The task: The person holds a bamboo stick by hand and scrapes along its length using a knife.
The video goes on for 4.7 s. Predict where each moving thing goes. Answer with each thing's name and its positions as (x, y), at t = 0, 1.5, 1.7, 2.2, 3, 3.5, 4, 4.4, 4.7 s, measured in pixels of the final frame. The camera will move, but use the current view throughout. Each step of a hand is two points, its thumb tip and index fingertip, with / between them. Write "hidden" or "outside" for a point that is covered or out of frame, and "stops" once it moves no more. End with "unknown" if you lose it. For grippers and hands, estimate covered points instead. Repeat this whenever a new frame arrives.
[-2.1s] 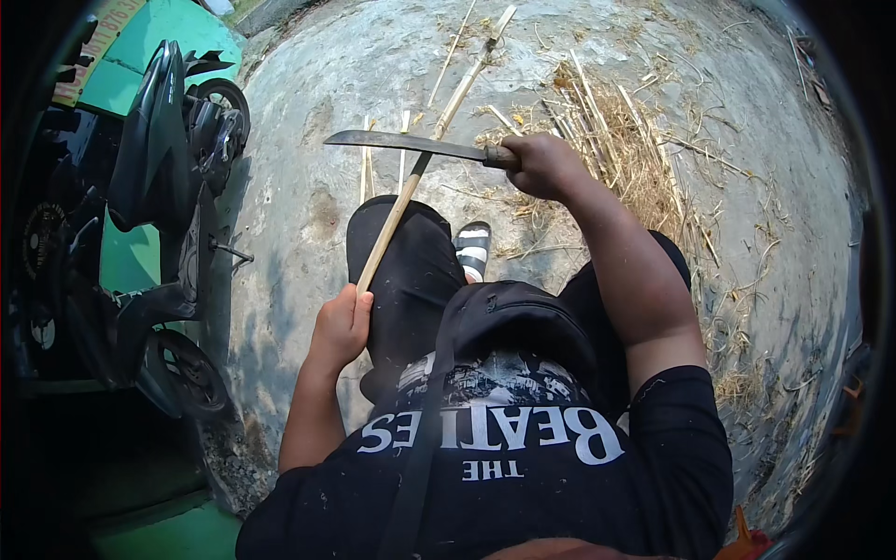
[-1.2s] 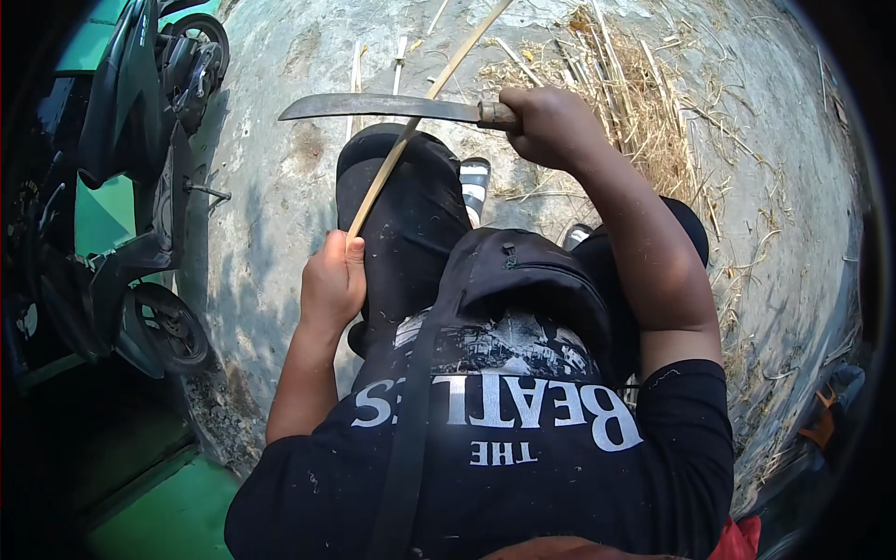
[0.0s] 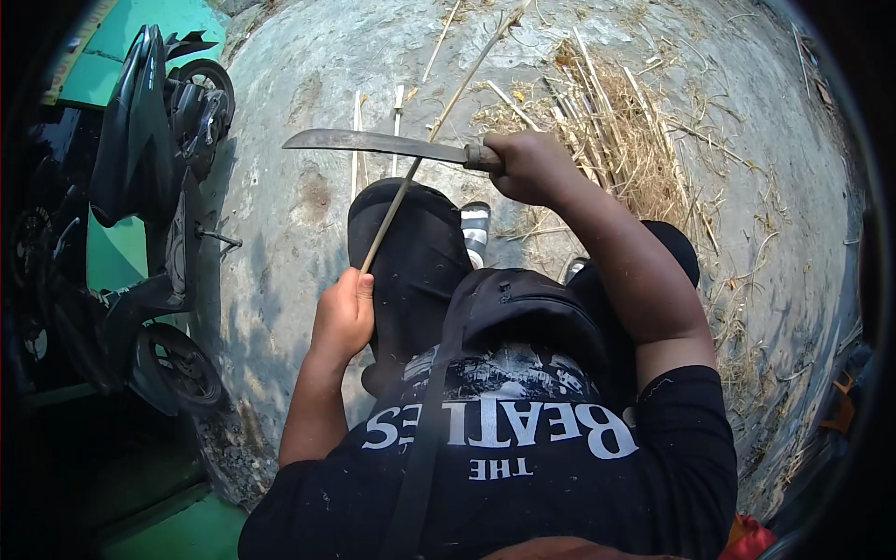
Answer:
long knife with wooden handle: (399, 146) (439, 94) (410, 119) (405, 161) (432, 119) (406, 166) (414, 139) (481, 50) (419, 149)
long bamboo stick: (427, 146) (436, 134) (430, 143) (430, 151) (437, 144) (433, 150) (440, 141) (430, 126) (435, 134)
left hand: (370, 273)/(361, 292) (366, 282)/(361, 303) (364, 284)/(358, 304) (368, 284)/(359, 304) (353, 301)/(347, 319) (356, 306)/(350, 322) (358, 302)/(352, 320) (354, 300)/(352, 316) (361, 297)/(356, 312)
right hand: (497, 166)/(499, 159) (522, 138)/(525, 136) (510, 153)/(510, 146) (512, 159)/(512, 152) (529, 145)/(528, 140) (513, 158)/(511, 151) (514, 145)/(519, 141) (537, 122)/(538, 115) (520, 143)/(525, 139)

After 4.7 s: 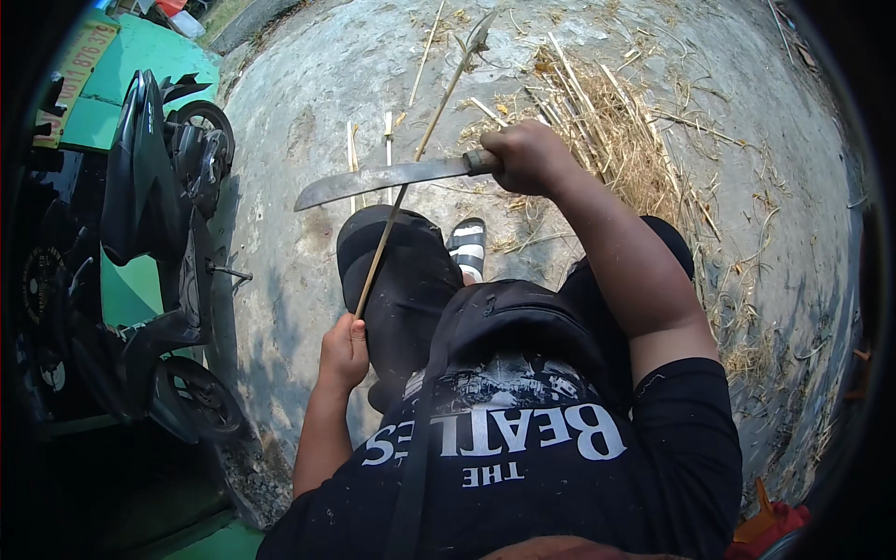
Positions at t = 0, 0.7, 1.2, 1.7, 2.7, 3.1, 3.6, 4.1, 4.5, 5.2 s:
long knife with wooden handle: (400, 175) (464, 65) (404, 131) (385, 213) (388, 181) (387, 180) (388, 178) (382, 179) (402, 149) (423, 120)
long bamboo stick: (416, 160) (415, 158) (412, 160) (416, 160) (412, 160) (408, 163) (407, 164) (402, 166) (403, 170) (411, 181)
right hand: (494, 157)/(498, 153) (518, 135)/(519, 129) (495, 160)/(494, 152) (481, 192)/(480, 183) (482, 192)/(481, 184) (480, 192)/(476, 184) (484, 193)/(474, 185) (477, 191)/(476, 184) (493, 173)/(489, 167) (498, 156)/(499, 150)

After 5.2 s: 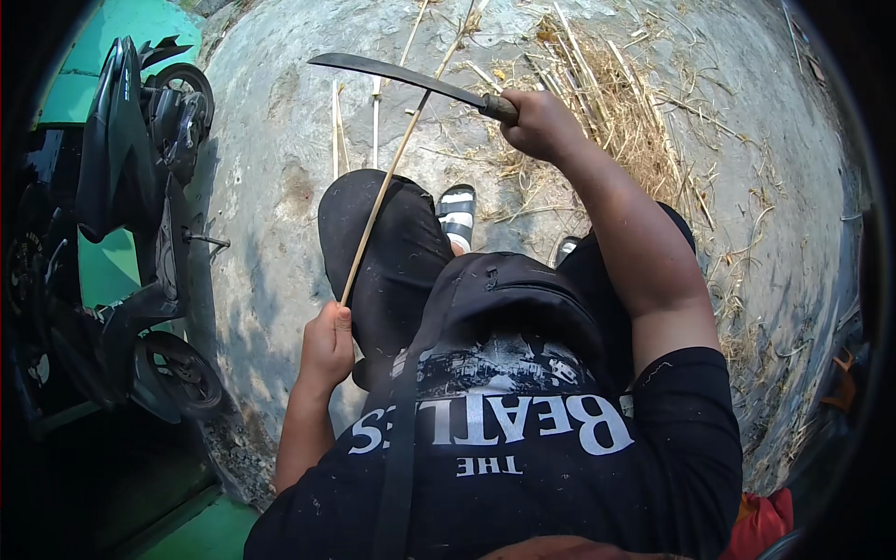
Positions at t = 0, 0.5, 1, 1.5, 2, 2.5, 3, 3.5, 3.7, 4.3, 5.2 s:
long knife with wooden handle: (417, 80) (469, 46) (455, 28) (561, 15) (573, 17) (808, 165) (853, 310) (476, 156) (443, 136) (529, 30) outside
long bamboo stick: (402, 146) (413, 151) (407, 134) (416, 128) (365, 109) (422, 122) (445, 126) (434, 136) (444, 137) (447, 137) (438, 104)
left hand: (346, 306)/(346, 327) (348, 304)/(342, 321) (346, 300)/(341, 319) (346, 297)/(341, 314) (329, 306)/(343, 332) (341, 292)/(351, 312) (349, 281)/(355, 295) (350, 291)/(353, 307) (352, 304)/(351, 314) (354, 289)/(345, 305) (337, 293)/(345, 316)
right hand: (499, 123)/(499, 116) (520, 110)/(524, 106) (517, 98)/(523, 95) (561, 78)/(563, 74) (585, 87)/(596, 88) (751, 216)/(755, 226) (783, 377)/(791, 380) (605, 197)/(623, 201) (549, 128)/(561, 127) (591, 87)/(597, 88) (589, 58)/(595, 57)

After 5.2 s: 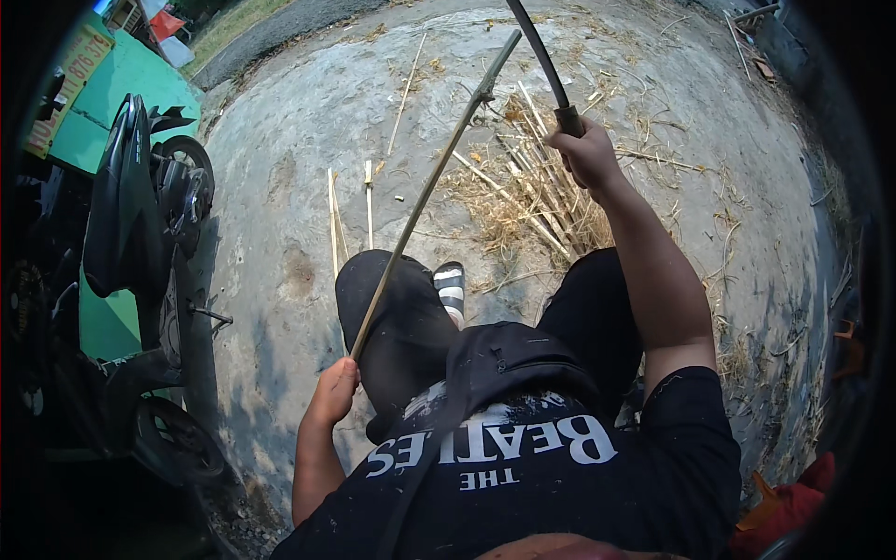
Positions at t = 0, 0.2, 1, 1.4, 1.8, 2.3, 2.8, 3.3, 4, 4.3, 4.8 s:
long knife with wooden handle: (546, 63) (554, 77) (528, 104) (483, 96) (471, 100) (424, 159) (455, 128) (458, 126) (436, 143) (396, 192) (384, 228)
long bamboo stick: (428, 189) (423, 201) (416, 210) (412, 206) (406, 216) (410, 208) (416, 221) stops
right hand: (548, 138)/(554, 135) (519, 112)/(524, 114) (498, 143)/(495, 139) (492, 160)/(500, 156) (518, 152)/(524, 154) (505, 185)/(504, 179) (518, 172)/(517, 165) (519, 165)/(519, 160) (498, 185)/(497, 180) (479, 201)/(478, 195) (467, 227)/(466, 220)

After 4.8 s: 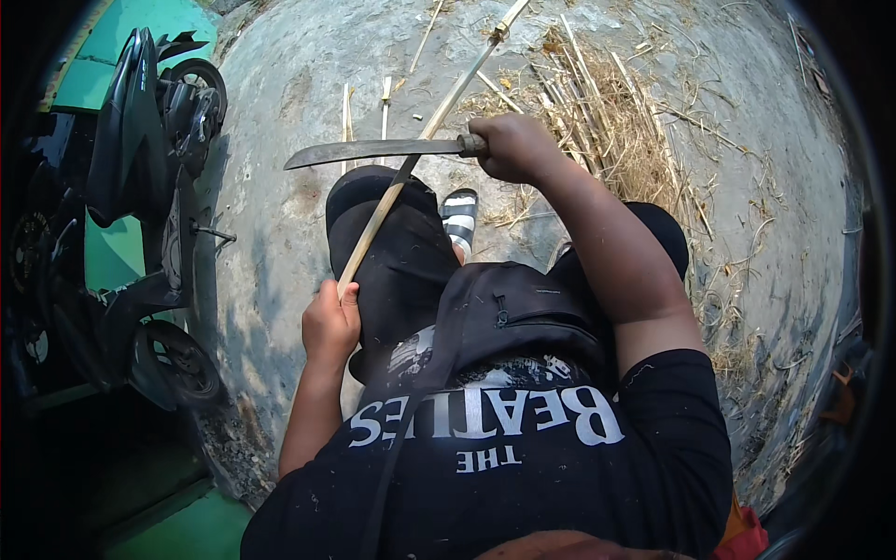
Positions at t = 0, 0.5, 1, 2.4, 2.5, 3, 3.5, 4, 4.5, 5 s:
long knife with wooden handle: (389, 147) (394, 127) (405, 105) (386, 155) (390, 163) (403, 99) (382, 155) (393, 132) (397, 104) (424, 72)
long bamboo stick: (423, 143) (417, 144) (415, 136) (395, 150) (392, 159) (401, 156) (405, 156) (406, 147) (403, 140) (403, 133)
right hand: (483, 154)/(483, 147) (482, 150)/(480, 143) (483, 136)/(484, 132) (484, 144)/(497, 136) (483, 132)/(493, 128) (488, 128)/(494, 124) (481, 152)/(482, 148) (485, 142)/(484, 137) (482, 138)/(485, 134) (494, 128)/(494, 121)

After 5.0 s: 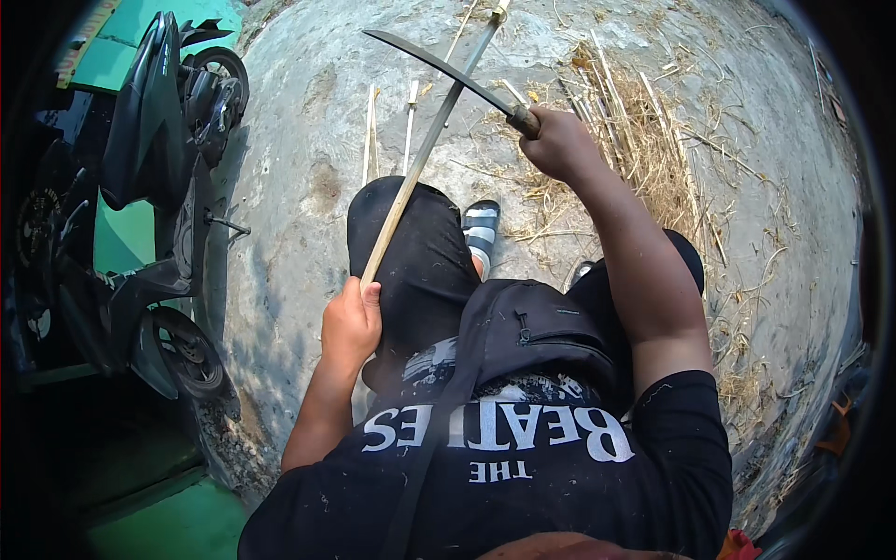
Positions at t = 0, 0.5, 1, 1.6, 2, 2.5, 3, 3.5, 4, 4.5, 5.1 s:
long knife with wooden handle: (456, 76) (448, 83) (448, 96) (408, 146) (409, 145) (423, 128) (414, 130) (403, 172) (432, 113) (429, 137) (412, 127)
long bamboo stick: (431, 137) (431, 137) (436, 135) (427, 137) (430, 133) (428, 133) (422, 145) (416, 155) (429, 154) (442, 161) (430, 160)
right hand: (524, 139)/(525, 132) (518, 144)/(520, 137) (524, 144)/(523, 139) (503, 164)/(504, 158) (499, 166)/(499, 161) (514, 156)/(513, 150) (514, 160)/(511, 152) (505, 168)/(506, 161) (522, 149)/(522, 144) (524, 162)/(521, 157) (505, 160)/(507, 154)

